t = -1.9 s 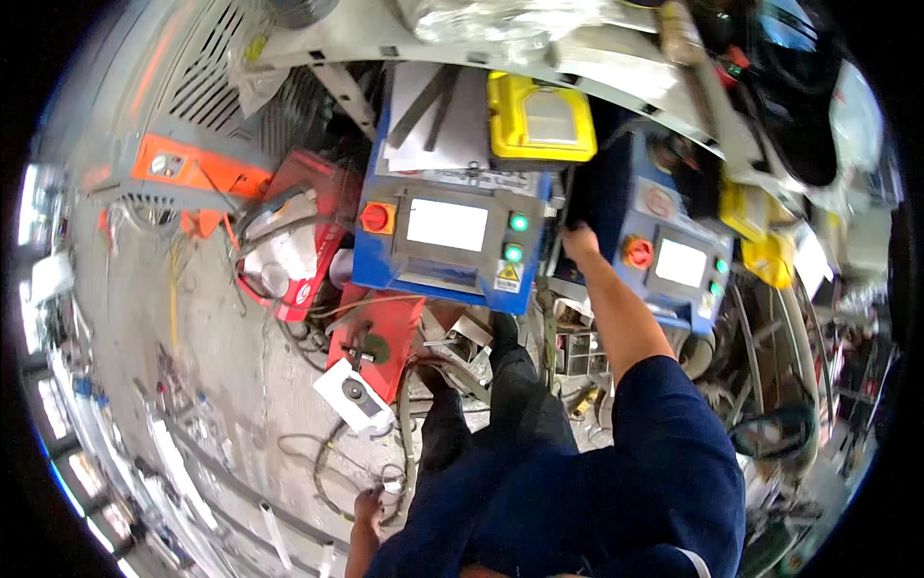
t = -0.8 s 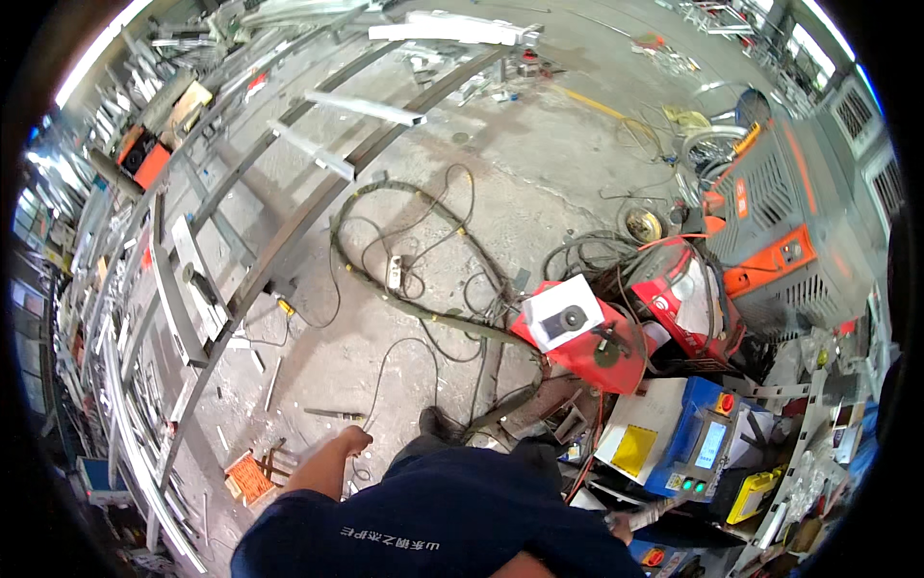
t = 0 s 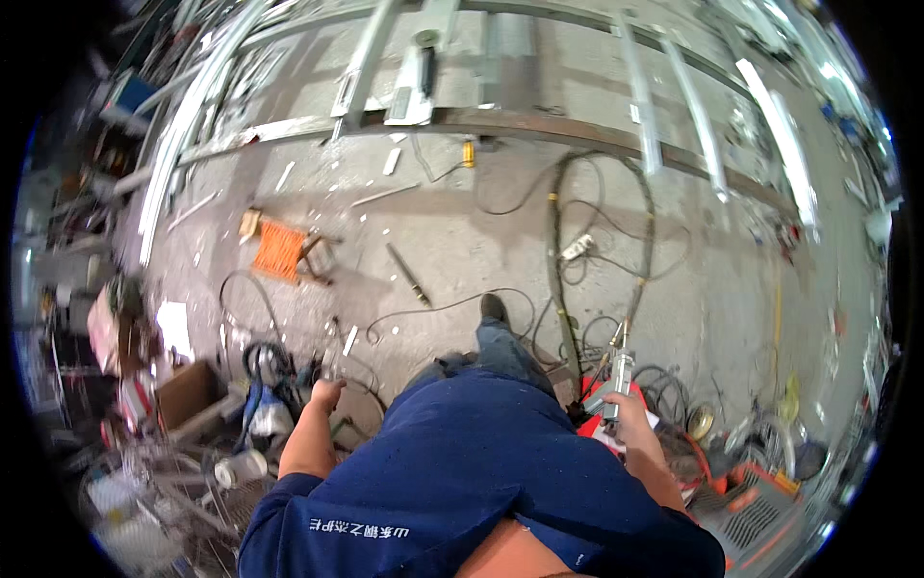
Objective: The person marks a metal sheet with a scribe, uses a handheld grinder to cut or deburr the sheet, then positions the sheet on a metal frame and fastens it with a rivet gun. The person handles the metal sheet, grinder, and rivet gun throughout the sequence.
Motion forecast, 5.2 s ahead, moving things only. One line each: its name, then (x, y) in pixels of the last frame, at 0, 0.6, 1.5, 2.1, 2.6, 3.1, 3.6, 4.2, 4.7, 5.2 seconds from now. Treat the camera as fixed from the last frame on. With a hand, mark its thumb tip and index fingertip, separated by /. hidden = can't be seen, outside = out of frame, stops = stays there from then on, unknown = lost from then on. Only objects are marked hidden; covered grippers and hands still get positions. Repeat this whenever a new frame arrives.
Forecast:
handheld welding gun with hose: (619, 381) (555, 232) (405, 130) hidden hidden hidden (314, 138) (334, 124) (303, 132) (294, 144)
small metal plate with hole: (329, 368) (361, 411) (237, 227) (263, 145) (231, 152) (238, 140) (232, 148) (262, 72) (297, 73) (325, 76)
orange woven folding stool: (282, 250) (282, 250) (293, 265) (310, 298) stops
red tape measure: (250, 139) (250, 139) (250, 139) (255, 136) (229, 148) (221, 144) (221, 144) (221, 144) hidden hidden
left hand: (349, 380)/(343, 393) (368, 412)/(365, 417) (239, 234)/(236, 240) (265, 151)/(255, 148) (234, 156)/(225, 157) (234, 146)/(233, 147) (220, 157)/(227, 157) (249, 80)/(255, 75) (292, 68)/(296, 65) (317, 76)/(324, 72)
right hand: (608, 399)/(606, 400) (548, 255)/(556, 260) (397, 155)/(403, 160) (324, 153)/(330, 153) (290, 141)/(297, 141) (287, 141)/(298, 142) (293, 153)/(308, 155) (314, 137)/(330, 139) (277, 140)/(300, 146) (272, 149)/(291, 156)

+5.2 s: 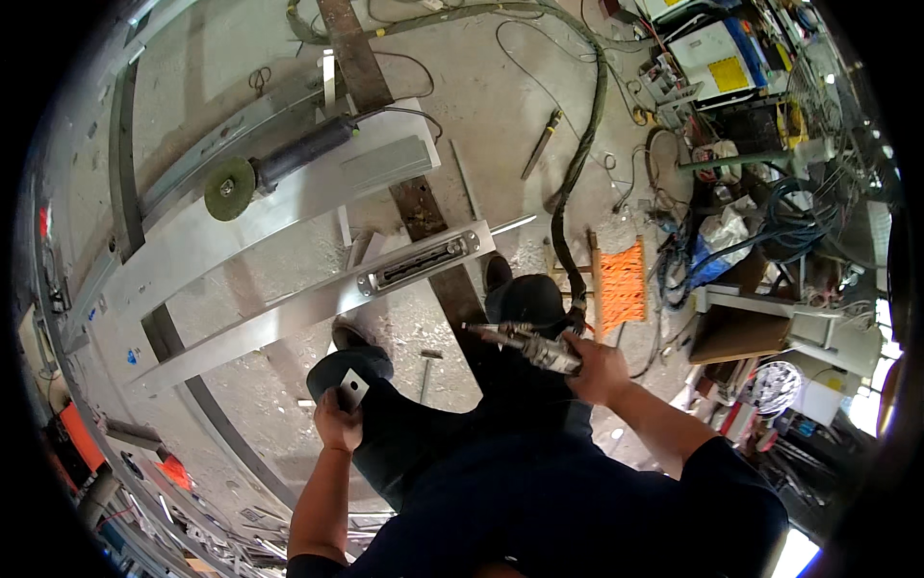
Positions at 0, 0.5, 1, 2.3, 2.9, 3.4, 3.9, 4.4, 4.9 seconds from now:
handheld welding gun with hose: (540, 348) (575, 343) (565, 399) (667, 407) (664, 359) (642, 268) (633, 259) (640, 292) (640, 292)
small metal plate with hole: (351, 390) (383, 400) (424, 418) (380, 424) (427, 388) (406, 413) (432, 391) (468, 306) (466, 316)
left hand: (357, 406)/(345, 396) (370, 396)/(352, 387) (403, 388)/(387, 383) (369, 400)/(361, 398) (399, 365)/(391, 359) (386, 402)/(373, 399) (414, 396)/(396, 387) (467, 298)/(427, 301) (417, 366)/(399, 363)
right hand: (573, 377)/(569, 335) (582, 366)/(583, 332) (574, 398)/(570, 359) (654, 376)/(655, 344) (661, 380)/(666, 367) (628, 284)/(649, 270) (616, 274)/(630, 264) (555, 327)/(570, 299) (541, 326)/(548, 304)

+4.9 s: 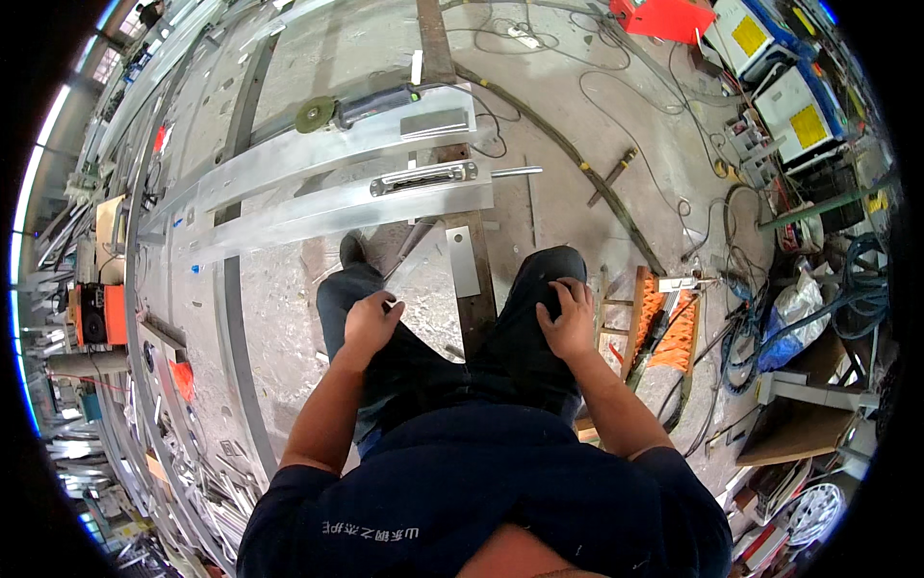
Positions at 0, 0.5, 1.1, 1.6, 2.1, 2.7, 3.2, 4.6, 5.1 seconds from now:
small metal plate with hole: (462, 262) (462, 262) (462, 262) (462, 262) (459, 256) (502, 257) (500, 258) (551, 186) (558, 205)
rectangular metal tube with latch bolt: (346, 207) (346, 207) (353, 196) (350, 193) (342, 193) (342, 193) (342, 193) (389, 187) (365, 184)
left hand: (404, 306)/(392, 302) (454, 151)/(451, 147) (351, 195)/(344, 193) (347, 226)/(328, 191) (425, 245)/(415, 230) (466, 295)/(454, 282) (492, 253)/(492, 251) (503, 203)/(500, 168) (505, 201)/(500, 167)
right hand: (542, 307)/(554, 284) (550, 298)/(560, 277) (528, 309)/(538, 289) (523, 309)/(536, 288) (466, 281)/(495, 249) (501, 280)/(506, 270) (513, 257)/(492, 257) (550, 201)/(548, 187) (554, 202)/(553, 199)

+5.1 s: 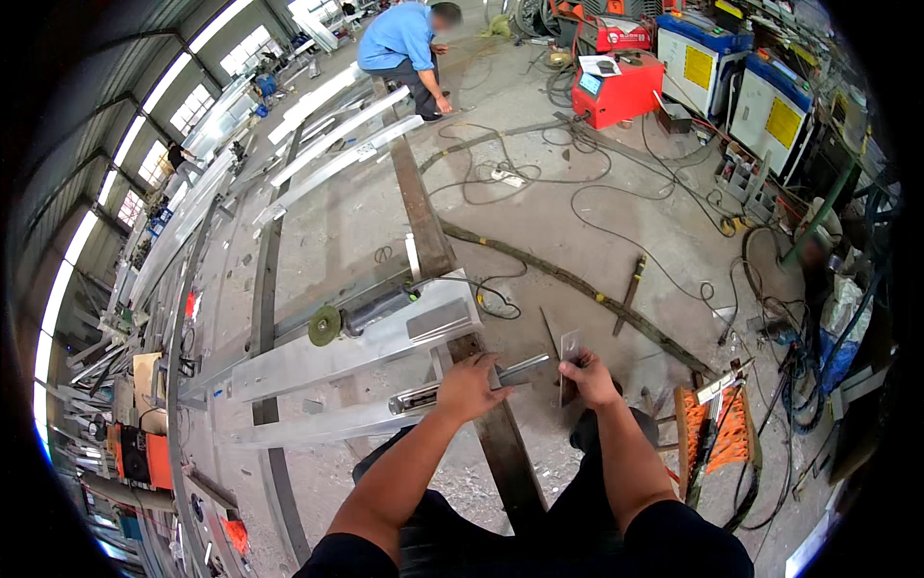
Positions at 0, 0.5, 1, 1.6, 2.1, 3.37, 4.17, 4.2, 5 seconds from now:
small metal plate with hole: (567, 367) (570, 368) (563, 367) (547, 364) (508, 382) hidden hidden hidden (509, 392)
rectangular metal tube with latch bolt: (368, 415) (367, 419) (377, 410) (385, 412) (379, 415) (382, 417) (426, 431) (422, 432) (406, 429)
left hand: (512, 391)/(496, 357) (511, 393)/(497, 360) (508, 392)/(494, 359) (506, 386)/(502, 369) (509, 398)/(491, 357) (368, 440)/(342, 404) (388, 411)/(368, 419) (387, 411)/(369, 416) (500, 366)/(499, 362)
right hand: (563, 364)/(562, 359) (581, 350)/(565, 355) (563, 365)/(561, 353) (550, 378)/(545, 360) (510, 395)/(506, 371) (508, 400)/(504, 369) (513, 393)/(520, 394) (512, 393)/(520, 395) (501, 399)/(511, 397)

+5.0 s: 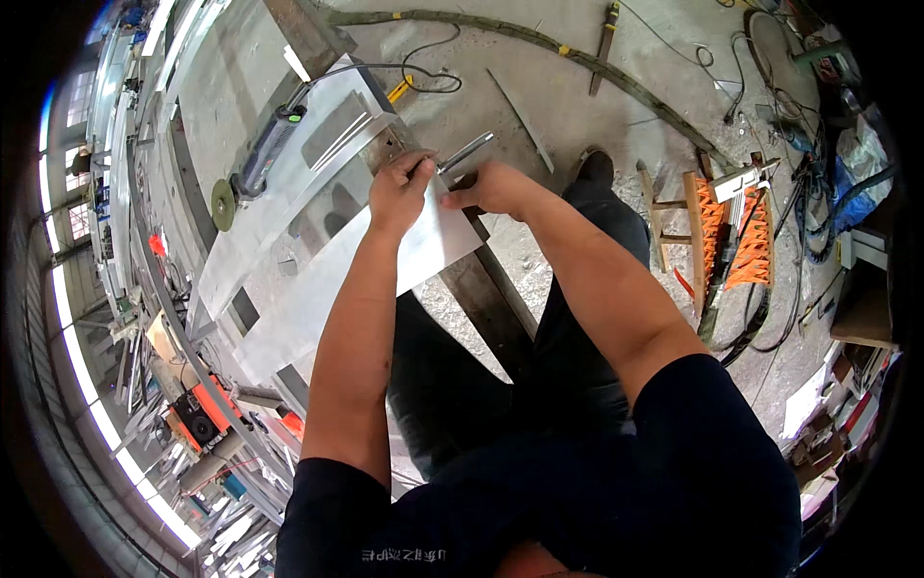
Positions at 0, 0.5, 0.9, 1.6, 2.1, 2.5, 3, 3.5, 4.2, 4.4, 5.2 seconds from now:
small metal plate with hole: (453, 195) (455, 201) (448, 197) (442, 197) (444, 191) (447, 197) (452, 203) (443, 222) (441, 225) (441, 225) (446, 204)
rectangular metal tube with latch bolt: (346, 282) (355, 259) (368, 233) (371, 226) (384, 240) (367, 249) (365, 247) (396, 211) (406, 209) (404, 210) (375, 234)
left hand: (431, 165)/(431, 158) (430, 171)/(429, 162) (423, 179)/(427, 165) (419, 171)/(422, 168) (422, 173)/(424, 163) (438, 213)/(421, 188) (474, 269)/(474, 239) (470, 278)/(469, 250) (464, 281)/(465, 249) (465, 282)/(465, 249) (472, 278)/(473, 247)
right hand: (445, 208)/(461, 198) (447, 213)/(458, 206) (445, 222)/(458, 222) (447, 226)/(459, 221) (448, 222)/(458, 216) (451, 219)/(461, 213) (453, 220)/(459, 211) (468, 144)/(473, 158) (474, 145)/(479, 154) (473, 144)/(479, 153) (444, 199)/(454, 201)

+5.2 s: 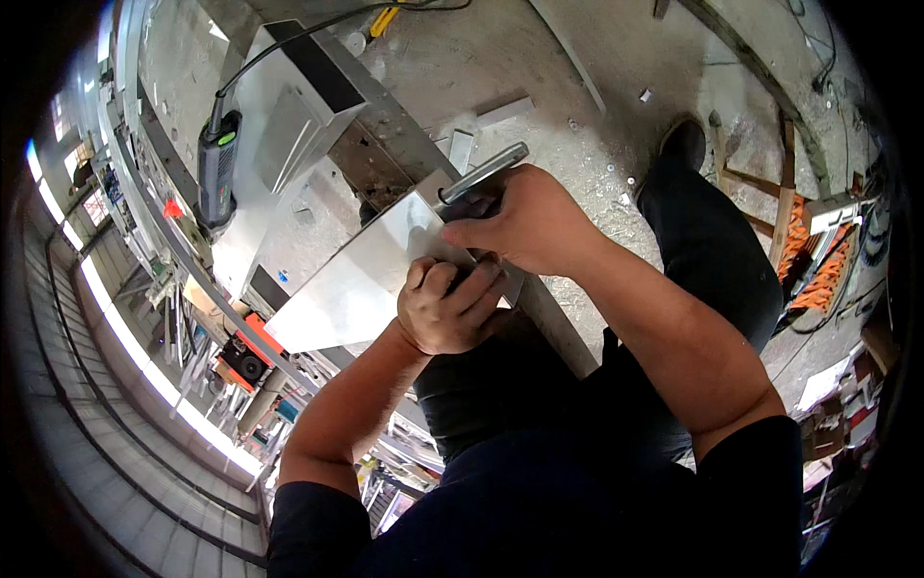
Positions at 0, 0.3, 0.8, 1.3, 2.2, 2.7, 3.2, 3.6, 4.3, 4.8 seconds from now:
small metal plate with hole: (461, 221) (472, 231) (475, 219) (469, 202) (480, 212) (484, 203) (483, 207) (473, 202) (472, 203) (478, 219)
rectangular metal tube with latch bolt: (368, 282) (356, 289) (351, 298) (352, 300) (355, 306) (360, 302) (357, 303) (354, 306) stops
left hand: (499, 310)/(499, 280) (504, 310)/(503, 280) (516, 300)/(511, 278) (519, 296)/(509, 274) (515, 296)/(512, 267) (514, 289)/(510, 263) (520, 289)/(512, 265) (520, 293)/(514, 268) stops
right hand: (455, 235)/(471, 218) (457, 233)/(473, 213) (460, 194)/(451, 166) (459, 190)/(457, 162) (508, 269)/(502, 228) (530, 283)/(529, 253) (516, 248)/(515, 223) (460, 204)/(469, 196) (474, 210)/(477, 196) (443, 187)/(452, 173)

